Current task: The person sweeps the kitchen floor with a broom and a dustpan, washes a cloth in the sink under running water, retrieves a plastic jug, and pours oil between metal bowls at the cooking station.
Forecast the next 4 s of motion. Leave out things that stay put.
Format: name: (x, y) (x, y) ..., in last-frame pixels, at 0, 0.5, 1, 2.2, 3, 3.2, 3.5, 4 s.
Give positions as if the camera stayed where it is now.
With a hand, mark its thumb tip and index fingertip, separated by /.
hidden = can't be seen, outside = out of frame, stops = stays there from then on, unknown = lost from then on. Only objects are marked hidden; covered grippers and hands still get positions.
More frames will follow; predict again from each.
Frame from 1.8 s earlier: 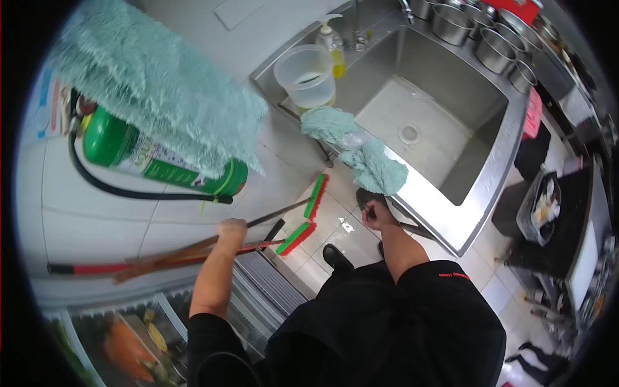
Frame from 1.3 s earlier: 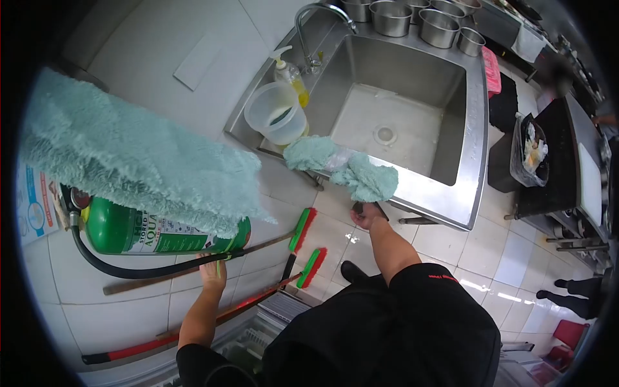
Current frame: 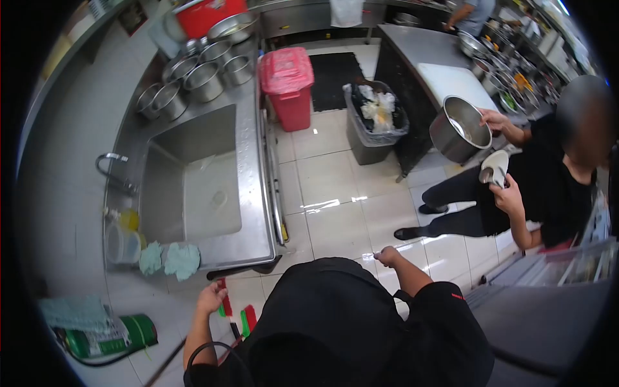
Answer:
round metal sink strainer: (220, 199) (220, 199) (214, 195) (234, 215) (220, 198) (217, 196) stops
left hand: (225, 291)/(219, 284) (210, 299)/(212, 298) (200, 202)/(203, 201) (227, 203)/(229, 204) (213, 192)/(213, 188) (211, 188)/(214, 185) (188, 189)/(192, 185) (158, 236)/(153, 230)
right hand: (373, 257)/(381, 261) (266, 223)/(270, 216) (232, 208)/(234, 182) (229, 203)/(233, 179) (230, 204)/(235, 180) (227, 202)/(231, 179) (230, 206)/(230, 182) (230, 206)/(233, 183)

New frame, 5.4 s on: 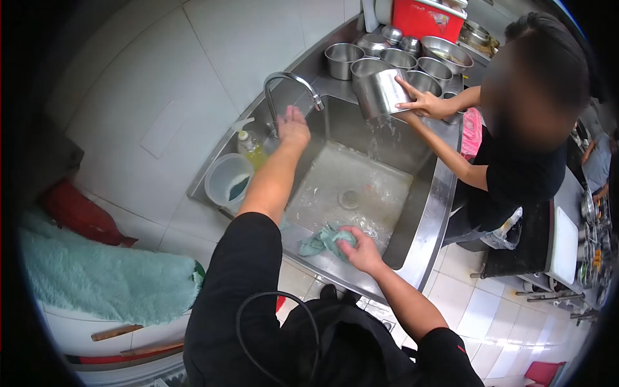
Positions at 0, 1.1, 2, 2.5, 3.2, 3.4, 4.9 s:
teal cleaning cloth: (327, 241) (335, 142) (337, 135) (328, 142) (324, 142) (326, 139) (415, 242)
left hand: (299, 127)/(297, 114) (325, 123)/(333, 127) (337, 163)/(334, 158) (330, 122)/(334, 125) (340, 159)/(338, 159) (342, 164)/(338, 165) (410, 240)/(405, 230)
right hand: (340, 243)/(342, 231) (335, 122)/(329, 127) (329, 129)/(337, 139) (336, 136)/(323, 138) (326, 141)/(320, 133) (325, 137)/(323, 136) (412, 252)/(417, 238)

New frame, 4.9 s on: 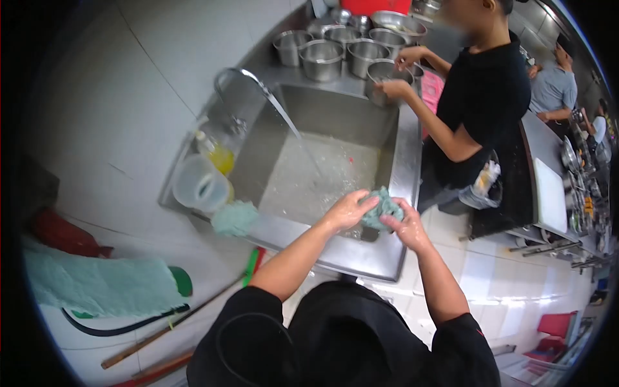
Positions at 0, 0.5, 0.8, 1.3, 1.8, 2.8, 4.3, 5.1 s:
teal cleaning cloth: (381, 208) (497, 218) (538, 181) (529, 82) (461, 21) (466, 47) hidden hidden
left hand: (379, 208)/(374, 200) (486, 227)/(479, 216) (513, 181)/(506, 175) (488, 82)/(481, 80) (432, 23)/(429, 27) (484, 216)/(475, 219) (447, 271)/(442, 271) (538, 264)/(533, 260)
right hand: (383, 221)/(386, 206) (488, 221)/(487, 209) (513, 228)/(515, 225) (536, 195)/(544, 192) (538, 197)/(545, 192) (540, 193)/(546, 191) (487, 338)/(487, 336) (513, 352)/(508, 356)

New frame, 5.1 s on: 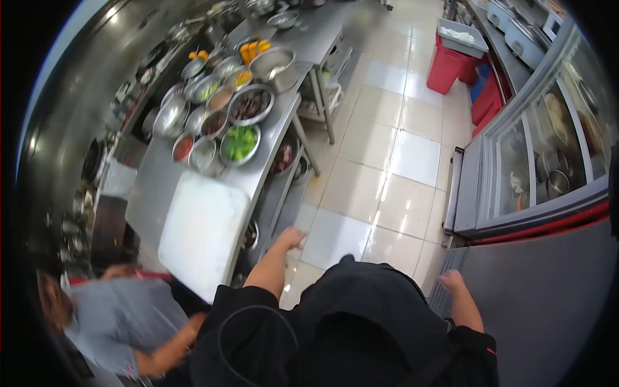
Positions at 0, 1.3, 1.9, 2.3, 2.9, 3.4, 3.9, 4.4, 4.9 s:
empty steel mixing bowl: (283, 19) (283, 19) outside outside hidden hidden hidden hidden hidden
left hand: (306, 234)/(300, 238) outside/(358, 0) outside outside outside outside outside outside outside
right hand: (440, 277)/(444, 280) (444, 90)/(450, 93) (411, 7)/(414, 8) (421, 14)/(425, 15) outside (431, 11)/(432, 12) (440, 6)/(440, 7) outside outside

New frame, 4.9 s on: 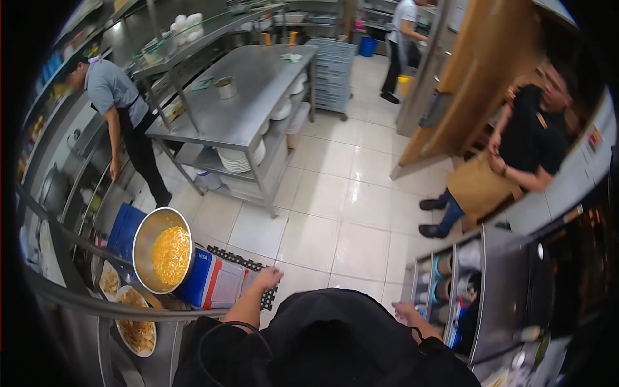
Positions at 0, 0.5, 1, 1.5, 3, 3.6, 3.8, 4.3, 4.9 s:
left hand: (281, 275)/(276, 275) (275, 240)/(272, 239) (317, 99)/(316, 104) (326, 113)/(321, 118) (358, 36)/(355, 36) (351, 33)/(346, 36) (336, 31)/(333, 34) (312, 53)/(311, 56) (306, 55)/(306, 57)
right hand: (391, 304)/(393, 311) (382, 199)/(386, 205) (395, 150)/(397, 155) (387, 96)/(390, 100) (386, 54)/(388, 59) (373, 39)/(374, 41) (356, 21)/(354, 20) (340, 15)/(335, 10) (337, 11)/(337, 14)

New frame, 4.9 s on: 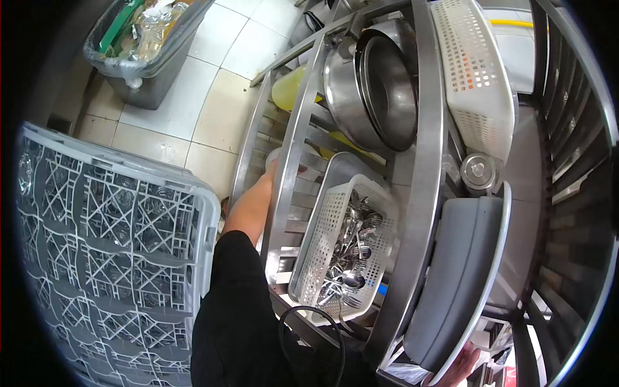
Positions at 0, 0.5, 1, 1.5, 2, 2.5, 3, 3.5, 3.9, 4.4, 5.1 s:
translucent white plastic jug: (277, 161) (254, 126) (387, 251) hidden hidden hidden hidden hidden hidden hidden hidden
left hand: (296, 157)/(291, 156) (267, 135)/(257, 135) (386, 299)/(325, 236) unknown
right hand: (478, 352)/(464, 343) (458, 365)/(465, 342) outside/(464, 357) outside unknown

